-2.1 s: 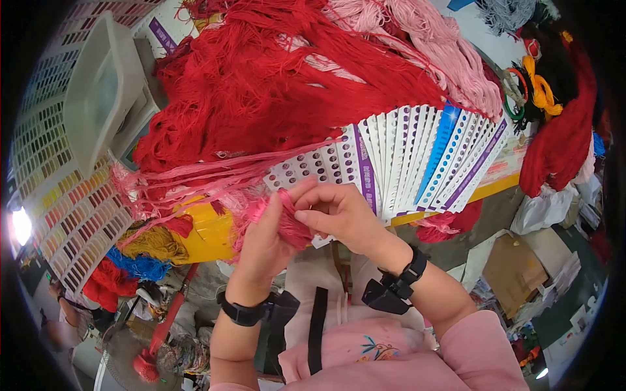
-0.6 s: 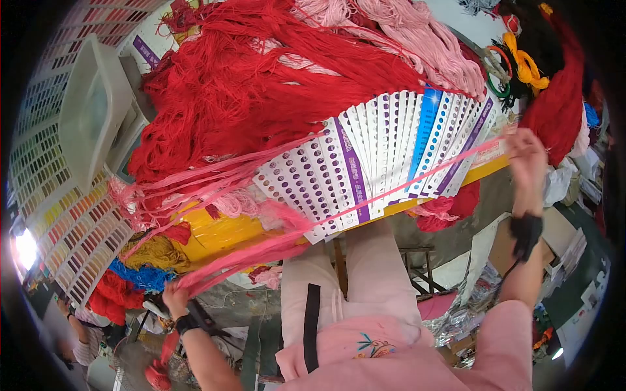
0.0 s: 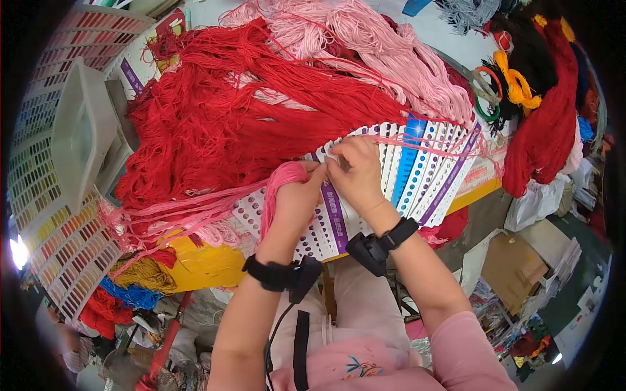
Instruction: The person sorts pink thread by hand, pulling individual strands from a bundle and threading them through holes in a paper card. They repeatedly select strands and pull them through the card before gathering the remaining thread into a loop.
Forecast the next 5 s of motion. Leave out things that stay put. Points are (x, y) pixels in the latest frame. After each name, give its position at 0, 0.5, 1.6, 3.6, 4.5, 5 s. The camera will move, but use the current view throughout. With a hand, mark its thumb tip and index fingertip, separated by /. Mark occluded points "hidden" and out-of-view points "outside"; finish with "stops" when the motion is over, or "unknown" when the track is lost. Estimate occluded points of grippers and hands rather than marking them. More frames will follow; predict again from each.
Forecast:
pink thread bundle: (282, 182) (282, 179) (224, 269) (223, 279) (291, 178) (281, 179)
pink thread strand: (406, 144) (405, 148) (214, 199) hidden hidden hidden
pink thread strand: hidden hidden hidden (407, 211) (428, 129) (420, 137)
left hand: (323, 170)/(326, 171) (311, 172)/(316, 174) (211, 246)/(245, 229) (171, 292)/(167, 284) (324, 175)/(324, 177) (309, 169)/(317, 170)
right hand: (337, 159)/(337, 153) (324, 194)/(325, 166) (316, 207)/(317, 190) (499, 156)/(501, 157) (349, 167)/(351, 152) (337, 182)/(339, 156)

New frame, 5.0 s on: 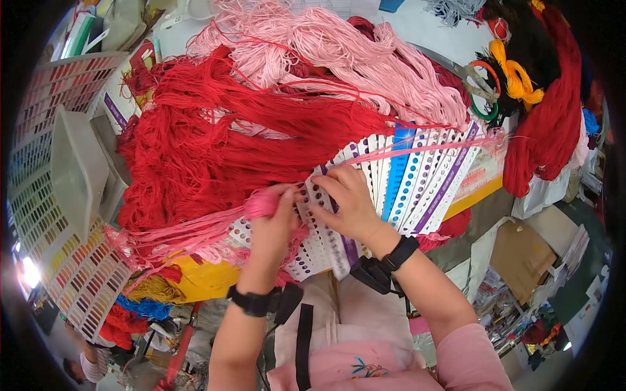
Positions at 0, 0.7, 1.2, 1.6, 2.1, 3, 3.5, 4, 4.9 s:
pink thread bundle: (264, 205) (188, 275) (241, 259) (244, 264) (251, 267) (253, 267) (235, 272) (220, 280) (286, 189)
pink thread strand: (406, 152) (212, 218) hidden hidden hidden hidden hidden hidden hidden
pink thread strand: hidden hidden hidden hidden hidden (283, 253) (373, 219) (393, 190) (420, 148)
white and purple punched card: (333, 230) (329, 214) (329, 214) (329, 214) (329, 214) (329, 214) (329, 214) (329, 214) hidden
left hand: (290, 194)/(299, 193) (114, 251)/(117, 255) (227, 237)/(276, 229) (254, 247)/(283, 243) (274, 255)/(293, 247) (265, 248)/(284, 238) (178, 267)/(175, 278) (164, 270)/(170, 264) (318, 179)/(323, 177)
right hand: (320, 204)/(319, 179) (311, 199)/(315, 171) (270, 262)/(270, 261) (289, 248)/(286, 255) (292, 264)/(286, 263) (286, 260)/(283, 262) (461, 186)/(455, 181) (536, 160)/(533, 149) (333, 203)/(333, 176)

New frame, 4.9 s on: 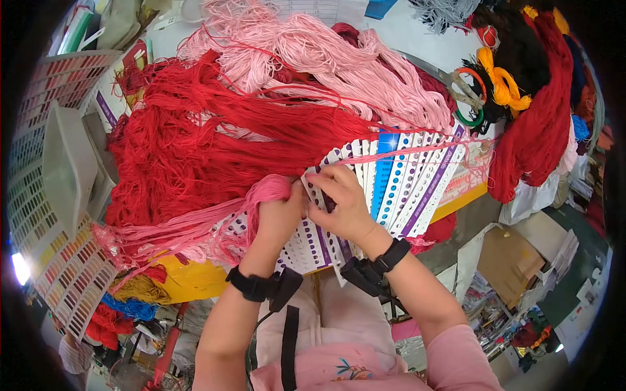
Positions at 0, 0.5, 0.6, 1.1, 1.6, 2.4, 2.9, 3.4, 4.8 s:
pink thread bundle: (268, 192) (228, 213) (196, 261) (223, 260) (223, 262) (214, 268) (210, 271) (278, 188) (187, 267)
pink thread strand: (401, 152) (335, 166) (223, 203) hidden hidden hidden hidden hidden hidden
pink thread strand: hidden hidden hidden hidden (265, 264) (336, 228) (508, 131) (419, 131) (204, 210)
left hand: (299, 182)/(304, 181) (237, 205)/(242, 205) (132, 225)/(142, 222) (210, 241)/(253, 228) (254, 256)/(271, 251) (154, 259)/(154, 259) (190, 245)/(198, 243) (314, 182)/(315, 182) (180, 251)/(209, 239)
right hand: (313, 206)/(313, 179) (307, 197)/(311, 170) (305, 197)/(310, 168) (275, 245)/(275, 239) (277, 259)/(268, 262) (456, 181)/(451, 179) (458, 164)/(450, 160) (343, 173)/(347, 165) (305, 209)/(309, 187)

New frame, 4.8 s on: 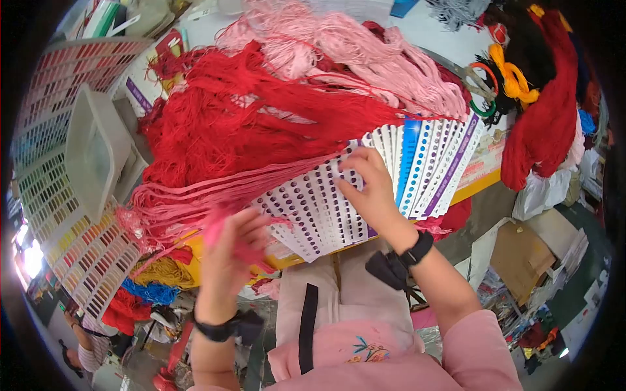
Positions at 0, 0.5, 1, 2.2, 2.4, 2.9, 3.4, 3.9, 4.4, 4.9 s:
pink thread bundle: (230, 235) (247, 214) (257, 209) (236, 252) (322, 168) (329, 154) (344, 155) (230, 236) (308, 207) (321, 213)
pink thread strand: hidden hidden (293, 199) (515, 139) (456, 137) (451, 138) (443, 140) (285, 168) hidden hidden
white and purple punched card: hidden hidden hidden hidden hidden (417, 178) (419, 165) (406, 166) stops
left hand: (226, 218)/(252, 209) (253, 199)/(294, 191) (267, 197)/(303, 192) (248, 214)/(256, 203) (362, 160)/(362, 158) (363, 152)/(367, 151) (371, 162)/(368, 156) (186, 223)/(197, 208) (321, 195)/(351, 187) (348, 209)/(358, 198)
right hand: (340, 183)/(344, 164) (288, 216)/(286, 219) (310, 204)/(305, 208) (481, 142)/(481, 136) (388, 146)/(390, 141) (375, 175)/(377, 146) (382, 157)/(381, 145) (368, 167)/(373, 141) (359, 208)/(354, 212) (366, 213)/(361, 215)

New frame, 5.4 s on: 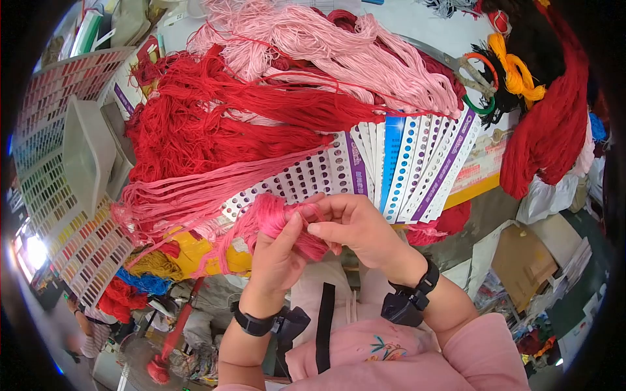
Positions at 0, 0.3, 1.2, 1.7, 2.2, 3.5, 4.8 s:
pink thread bundle: (274, 219) (275, 217) (251, 250) (220, 260) (211, 222) (302, 143) (291, 198)
pink thread strand: hidden (312, 210) (400, 205) (461, 180) (540, 131) (445, 130) hidden
left hand: (293, 214)/(314, 204) (292, 212)/(313, 199) (172, 253)/(171, 252) (130, 275)/(136, 269) (230, 202)/(240, 194) (327, 143)/(334, 140) (295, 193)/(328, 187)
right hand: (316, 223)/(306, 221) (320, 223)/(312, 220) (514, 165)/(513, 161) (585, 158)/(581, 152) (494, 144)/(490, 134) (373, 151)/(371, 142) (328, 215)/(323, 218)

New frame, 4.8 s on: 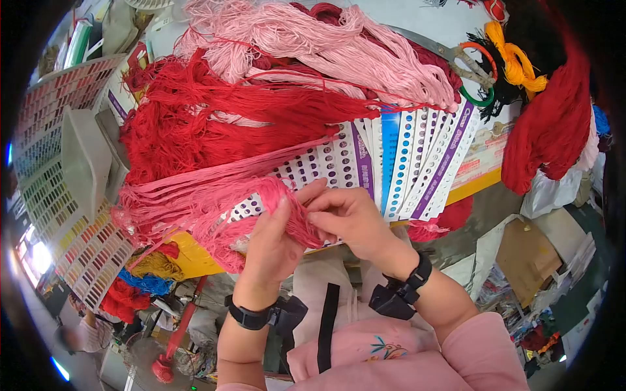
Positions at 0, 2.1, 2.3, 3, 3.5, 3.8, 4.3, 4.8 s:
pink thread bundle: (276, 200) (195, 251) (192, 228) (315, 137) (325, 141) (216, 198) (288, 186) (299, 205)
pink thread strand: hidden (541, 161) (514, 149) (445, 121) (447, 131) (259, 158) (244, 146) (244, 146)
white and purple punched card: hidden hidden hidden (393, 180) (403, 168) (387, 157) stops
left hand: (279, 195)/(315, 188) (133, 271)/(136, 269) (184, 214)/(192, 201) (349, 144)/(352, 152) (353, 153)/(360, 142) (158, 178)/(166, 165) (293, 188)/(320, 180) (330, 208)/(344, 198)
right hand: (314, 217)/(309, 219) (589, 184)/(587, 185) (527, 152)/(522, 145) (361, 166)/(367, 135) (373, 151)/(373, 137) (359, 153)/(366, 128) (354, 184)/(356, 179) (350, 214)/(344, 216)

